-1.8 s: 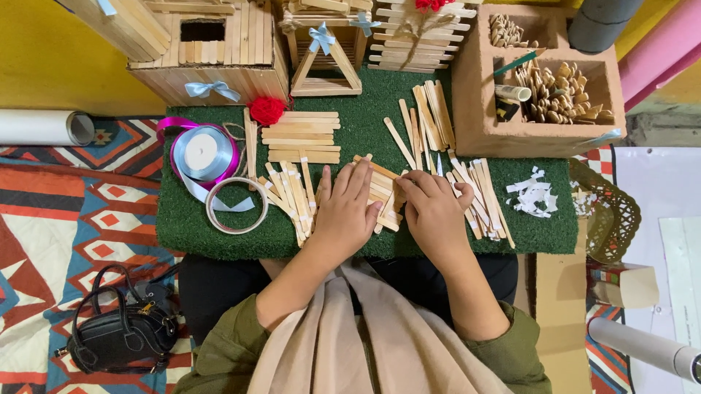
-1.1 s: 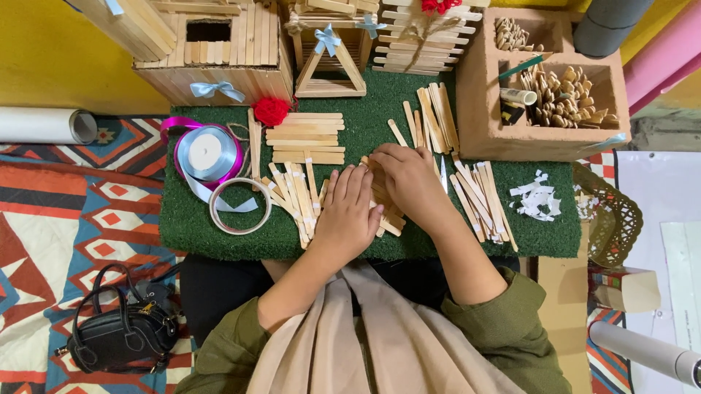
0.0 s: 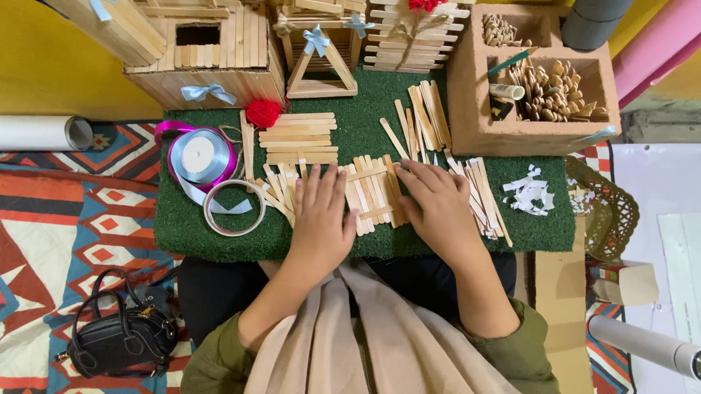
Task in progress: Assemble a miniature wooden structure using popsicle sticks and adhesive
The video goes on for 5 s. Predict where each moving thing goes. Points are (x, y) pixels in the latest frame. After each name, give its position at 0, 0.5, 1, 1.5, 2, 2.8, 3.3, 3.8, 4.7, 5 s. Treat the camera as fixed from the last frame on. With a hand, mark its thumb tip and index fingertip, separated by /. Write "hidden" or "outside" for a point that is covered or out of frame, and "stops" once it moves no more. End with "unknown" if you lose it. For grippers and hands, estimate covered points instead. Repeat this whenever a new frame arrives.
popsicle stick with tape on its ends: hidden hidden hidden (280, 190) (343, 237) (366, 216) stops
left hand: (355, 210)/(344, 176) (361, 211)/(346, 172) (306, 205)/(285, 196) (300, 200)/(295, 199) (353, 227)/(356, 215) (363, 230)/(370, 209) stops
right hand: (401, 197)/(396, 172) (394, 197)/(391, 171) (387, 201)/(391, 174) (394, 194)/(390, 180) (370, 199)/(365, 202) (378, 204)/(373, 205) (381, 208)/(392, 209) (380, 206)/(385, 206) (377, 206)/(386, 214) (382, 210)/(390, 215)

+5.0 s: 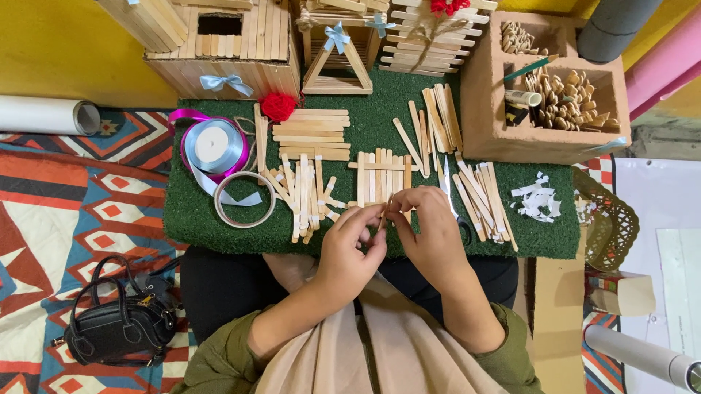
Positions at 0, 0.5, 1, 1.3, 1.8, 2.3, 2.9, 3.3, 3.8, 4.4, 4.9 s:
right hand: (394, 210)/(403, 215) (388, 208)/(406, 217) (392, 207)/(403, 214) (391, 208)/(406, 216) (392, 208)/(404, 218) (390, 207)/(405, 223) (389, 207)/(406, 225) (388, 206)/(404, 220) (392, 211)/(420, 221) (392, 217)/(423, 209) (387, 224)/(423, 219)

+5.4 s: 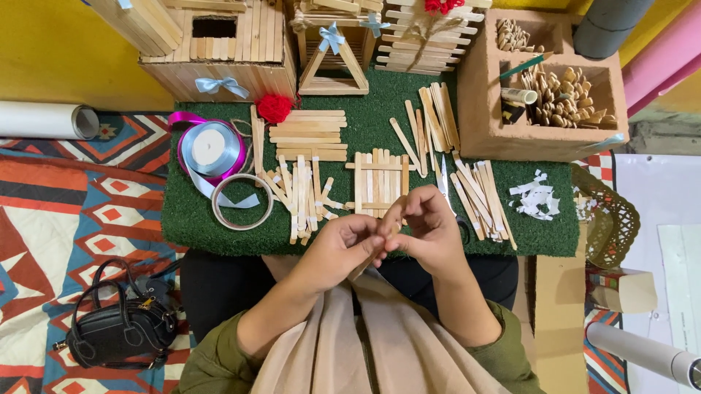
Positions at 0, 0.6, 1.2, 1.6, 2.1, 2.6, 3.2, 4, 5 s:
popsicle stick with tape on its ends: (376, 243) (377, 263) (377, 221) (377, 223) (375, 243) (377, 242) (376, 236) (376, 241) (376, 244)
left hand: (385, 238)/(389, 241) (393, 250)/(392, 250) (378, 227)/(381, 214) (376, 227)/(380, 212) (381, 228)/(381, 219) (379, 222)/(380, 217) (381, 225)/(378, 223) stops
right hand: (380, 247)/(410, 213) (391, 250)/(410, 216) (383, 216)/(391, 217) (384, 217)/(397, 223) (382, 221)/(395, 228) (381, 215)/(399, 225) (380, 218)/(398, 232) (382, 217)/(404, 234) (380, 218)/(406, 238)

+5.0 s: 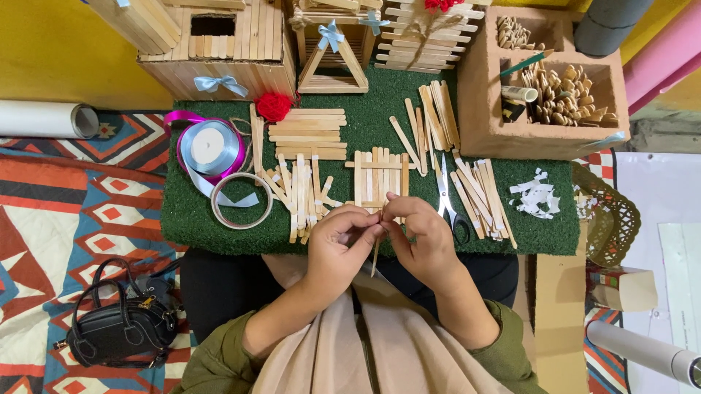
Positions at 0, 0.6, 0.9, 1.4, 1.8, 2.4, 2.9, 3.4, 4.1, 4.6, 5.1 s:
popsicle stick with tape on its ends: (377, 243) (376, 245) (378, 248) (379, 255) (380, 252) (386, 253) (381, 235) (348, 190) (355, 188) (356, 201) (348, 210)
left hand: (382, 226)/(379, 223) (382, 226)/(380, 225) (382, 225)/(381, 222) (383, 228)/(380, 222) (386, 231)/(383, 223) (394, 235)/(386, 220) (380, 224)/(377, 211) (342, 184)/(335, 171) (373, 201)/(367, 197) (376, 199)/(377, 199) (371, 198)/(371, 202)
right hand: (382, 217)/(407, 237) (381, 217)/(406, 237) (385, 218)/(409, 236) (383, 213)/(401, 236) (393, 216)/(402, 231) (387, 213)/(400, 229) (421, 202)/(422, 223) (557, 205)/(539, 197) (385, 208)/(390, 198) (387, 198)/(388, 200) (382, 201)/(390, 205)

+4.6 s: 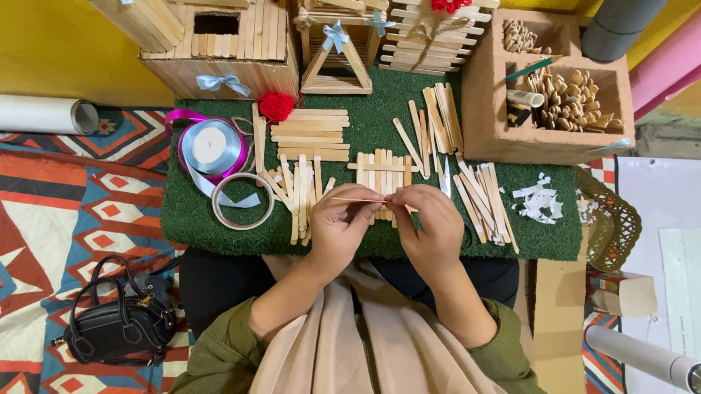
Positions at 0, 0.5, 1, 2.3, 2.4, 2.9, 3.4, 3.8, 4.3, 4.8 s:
popsicle stick with tape on its ends: (360, 200) (353, 210) (360, 217) (351, 219) (355, 223) (355, 226) (360, 236) (355, 218) (353, 218) (347, 210)
left hand: (381, 199)/(382, 199) (376, 198)/(376, 202) (375, 201)/(383, 208) (378, 206)/(376, 210) (376, 206)/(378, 211) (371, 206)/(381, 218) (377, 209)/(384, 217) (377, 209)/(374, 209) (379, 209)/(372, 212) (374, 206)/(369, 206)
right hand: (391, 198)/(393, 200) (386, 201)/(395, 205) (390, 201)/(393, 210) (388, 198)/(403, 229) (388, 201)/(401, 229) (385, 209)/(412, 228) (394, 204)/(404, 232) (397, 203)/(412, 232) (398, 201)/(409, 233) (394, 207)/(403, 236)

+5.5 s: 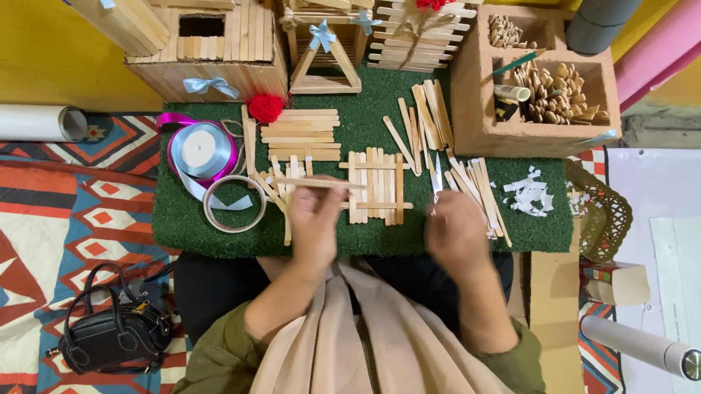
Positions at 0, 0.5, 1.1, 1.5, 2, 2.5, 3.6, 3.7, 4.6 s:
popsicle stick with tape on its ends: (320, 183) (337, 177) (374, 187) (366, 169) (365, 172) (367, 171) stops
left hand: (342, 187)/(336, 184) (338, 180)/(343, 175) (357, 182)/(365, 185) (357, 190)/(336, 153) (358, 194)/(339, 166) (357, 193)/(342, 170) stops
right hand: (434, 207)/(430, 213) (558, 202)/(555, 200) (399, 199)/(396, 188) (395, 173)/(390, 173) (388, 173)/(382, 174) (390, 172)/(384, 173) (409, 177)/(398, 170) (409, 178)/(399, 171) (405, 175)/(397, 176)

